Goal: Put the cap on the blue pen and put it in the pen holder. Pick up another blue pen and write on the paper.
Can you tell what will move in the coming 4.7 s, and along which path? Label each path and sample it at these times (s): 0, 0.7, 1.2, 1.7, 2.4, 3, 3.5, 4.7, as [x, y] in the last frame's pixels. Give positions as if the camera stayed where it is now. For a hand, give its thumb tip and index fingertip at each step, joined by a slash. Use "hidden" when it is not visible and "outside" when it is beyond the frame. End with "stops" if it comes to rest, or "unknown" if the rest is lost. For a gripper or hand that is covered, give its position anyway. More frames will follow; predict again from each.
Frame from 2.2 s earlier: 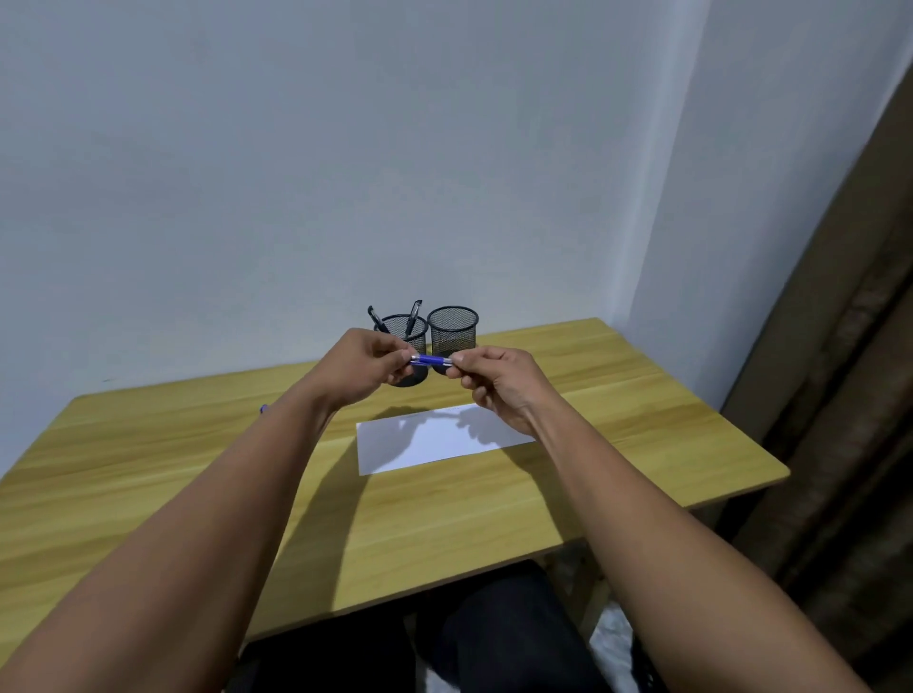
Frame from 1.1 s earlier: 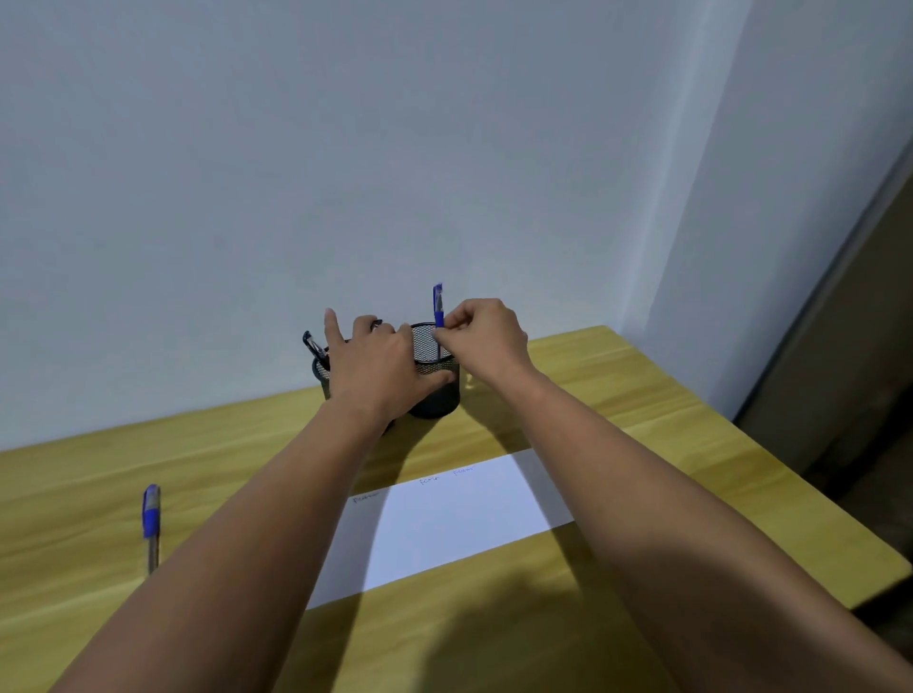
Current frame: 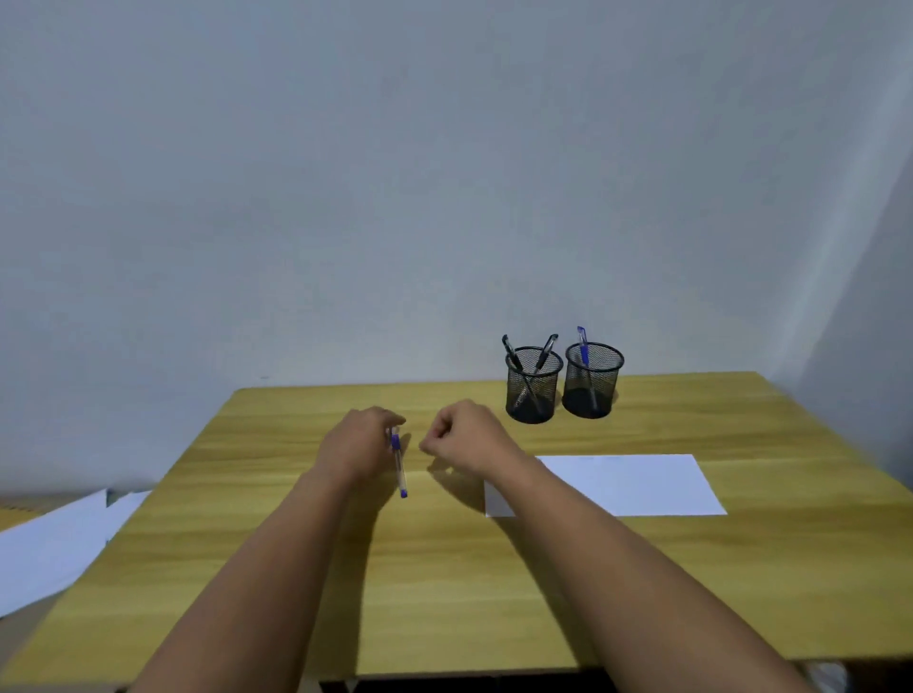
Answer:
blue pen: [398, 463] [440, 424] [552, 393] [680, 366] [692, 429] [678, 442] stops
clear and blue pen cap: [394, 436] [464, 420] [524, 407] [487, 432] [456, 444] [430, 455] stops
left hand: [398, 439]/[403, 421] [418, 437]/[422, 434] [529, 412]/[520, 434] [486, 433]/[480, 455] [527, 488]/[514, 458] [522, 492]/[509, 450] stops
right hand: [427, 446]/[432, 451] [462, 422]/[464, 428] [555, 382]/[536, 400] [679, 365]/[659, 374] [653, 413]/[653, 439] [632, 429]/[653, 460] [626, 441]/[642, 465] [641, 442]/[655, 466]

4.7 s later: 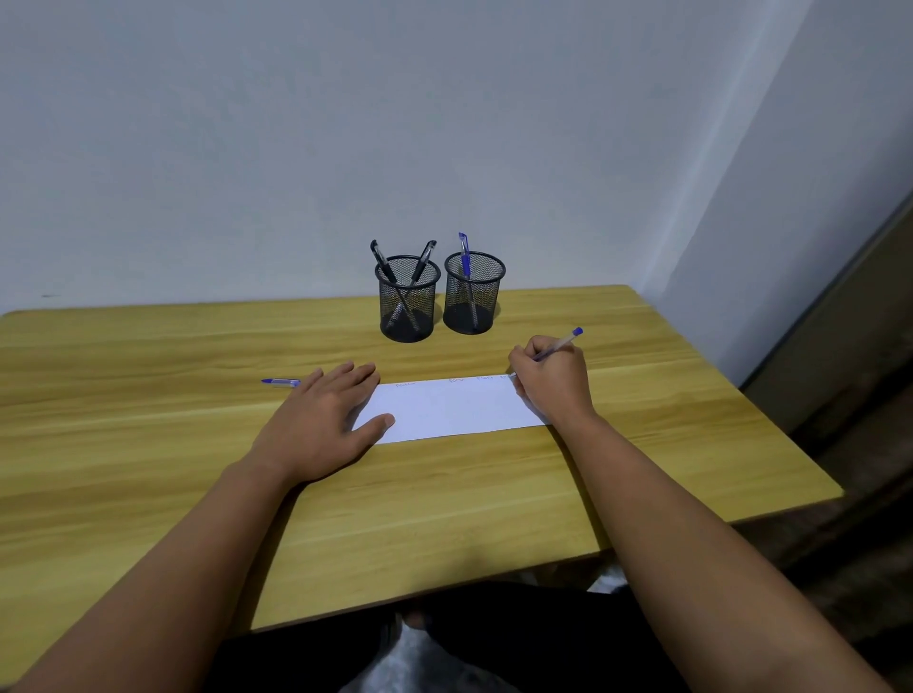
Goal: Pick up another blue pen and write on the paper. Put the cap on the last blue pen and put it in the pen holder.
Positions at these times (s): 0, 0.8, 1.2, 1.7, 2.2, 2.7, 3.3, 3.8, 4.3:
blue pen: [548, 353] [550, 353] [555, 347] [559, 307] [423, 324] [362, 336] [409, 337] [430, 345] [415, 360]
clear and blue pen cap: [280, 381] [280, 381] [280, 381] [279, 375] [278, 368] [281, 338] [316, 338] [320, 365] [345, 350]
left hand: [386, 416]/[378, 371] [385, 415]/[377, 371] [386, 417]/[377, 372] [347, 379]/[348, 356] [274, 372]/[281, 375] [265, 339]/[279, 333] [305, 326]/[304, 324] [329, 351]/[312, 343] [335, 348]/[342, 350]
right hand: [518, 355]/[530, 378] [519, 357]/[530, 378] [532, 357]/[548, 370] [505, 288]/[525, 317] [427, 313]/[414, 320] [376, 338]/[371, 336] [420, 343]/[416, 340] [437, 350]/[434, 345] [426, 368]/[421, 360]

